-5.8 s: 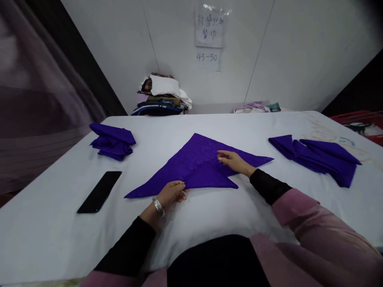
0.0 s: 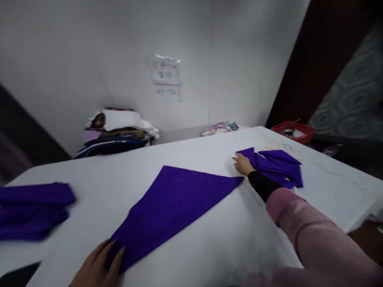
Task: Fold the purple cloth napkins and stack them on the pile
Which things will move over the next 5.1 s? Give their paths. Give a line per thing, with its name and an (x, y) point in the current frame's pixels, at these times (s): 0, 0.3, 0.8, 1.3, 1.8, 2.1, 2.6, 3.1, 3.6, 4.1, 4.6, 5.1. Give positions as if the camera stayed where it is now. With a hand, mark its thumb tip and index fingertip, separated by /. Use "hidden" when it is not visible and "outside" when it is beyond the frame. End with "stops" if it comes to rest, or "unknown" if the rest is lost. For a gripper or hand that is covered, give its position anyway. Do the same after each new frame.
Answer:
purple cloth napkin: (174, 199) (168, 208) (172, 210) (169, 213) (169, 213) (169, 213) (160, 219) (155, 221) (157, 219) (156, 220) (156, 217) (161, 212)
right hand: (234, 164)/(232, 160) (207, 210)/(199, 197) (240, 194)/(237, 183) (184, 225)/(179, 205) (232, 191)/(227, 180) (215, 184)/(212, 176) (171, 175)/(172, 174) (171, 172)/(170, 174) (172, 170)/(170, 171) (166, 174)/(164, 171) unknown

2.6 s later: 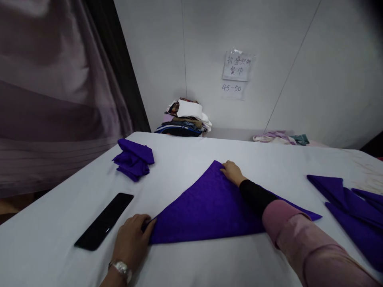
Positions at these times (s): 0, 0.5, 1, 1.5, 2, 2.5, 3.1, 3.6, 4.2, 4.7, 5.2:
purple cloth napkin: (212, 207) (209, 208) (209, 206) (209, 206) (210, 204) (213, 201) (217, 199) (220, 200) (250, 234) (258, 251) (253, 226)
left hand: (156, 219)/(152, 221) (154, 219)/(151, 225) (151, 220)/(149, 219) (151, 221)/(149, 219) (152, 221)/(152, 221) (153, 218)/(152, 219) (159, 218)/(154, 225) (156, 223)/(155, 221) (210, 242)/(207, 215) (221, 207)/(221, 207) (223, 198)/(219, 197)
right hand: (222, 169)/(222, 169) (222, 167)/(220, 167) (222, 165)/(220, 165) (217, 167)/(216, 163) unknown

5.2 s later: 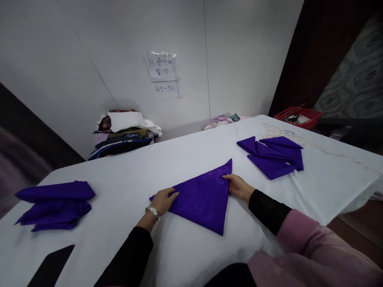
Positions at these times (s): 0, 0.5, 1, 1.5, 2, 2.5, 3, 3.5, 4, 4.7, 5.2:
purple cloth napkin: (203, 199) (204, 199) (204, 196) (204, 195) (204, 195) (208, 193) (211, 192) (211, 195) (211, 195) (205, 195) (190, 193)
left hand: (179, 192)/(178, 193) (180, 189)/(179, 192) (178, 184)/(177, 188) (179, 183)/(179, 186) (179, 183)/(179, 186) (193, 189)/(192, 182) (212, 207)/(207, 190) (211, 207)/(206, 189) (171, 194)/(160, 187) (163, 192)/(152, 187) (151, 178)/(143, 170)
right hand: (223, 178)/(220, 176) (224, 168)/(225, 169) (228, 163)/(229, 164) (230, 161)/(232, 165) (232, 162)/(233, 165) (232, 162)/(231, 161) (224, 166)/(222, 159) (217, 187)/(214, 175) (217, 188)/(214, 175) (215, 186)/(213, 174) (201, 191)/(203, 177)

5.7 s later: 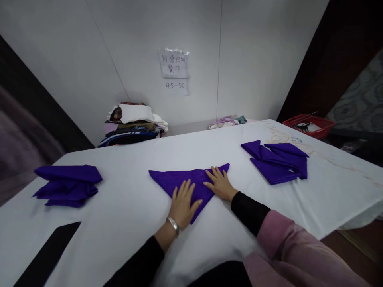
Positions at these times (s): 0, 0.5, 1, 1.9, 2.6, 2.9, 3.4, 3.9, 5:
purple cloth napkin: (190, 187) (190, 187) (192, 187) (190, 192) (190, 192) (190, 192) (190, 192) (190, 192) (191, 197)
left hand: (197, 197)/(193, 183) (206, 215)/(202, 196) (189, 216)/(191, 218) (187, 198)/(177, 187) (170, 168)/(161, 164) (162, 162)/(155, 160) (197, 224)/(192, 200) (197, 224)/(192, 201) (179, 231)/(184, 226)

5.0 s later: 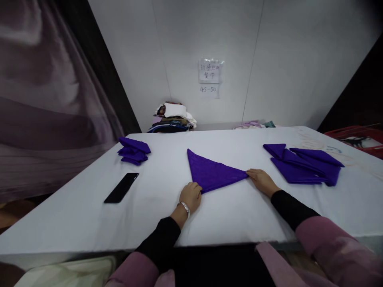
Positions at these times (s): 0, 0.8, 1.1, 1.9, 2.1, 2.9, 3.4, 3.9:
left hand: (199, 193)/(203, 192) (195, 198)/(198, 197) (196, 196)/(198, 195) (209, 187)/(208, 176) (207, 187)/(207, 175) (194, 153)/(190, 149) (186, 151)/(189, 147) (186, 150)/(188, 148)
right hand: (251, 176)/(245, 174) (253, 180)/(247, 175) (249, 184)/(246, 174) (212, 184)/(209, 171) (204, 190)/(202, 175) (205, 192)/(201, 177) unknown

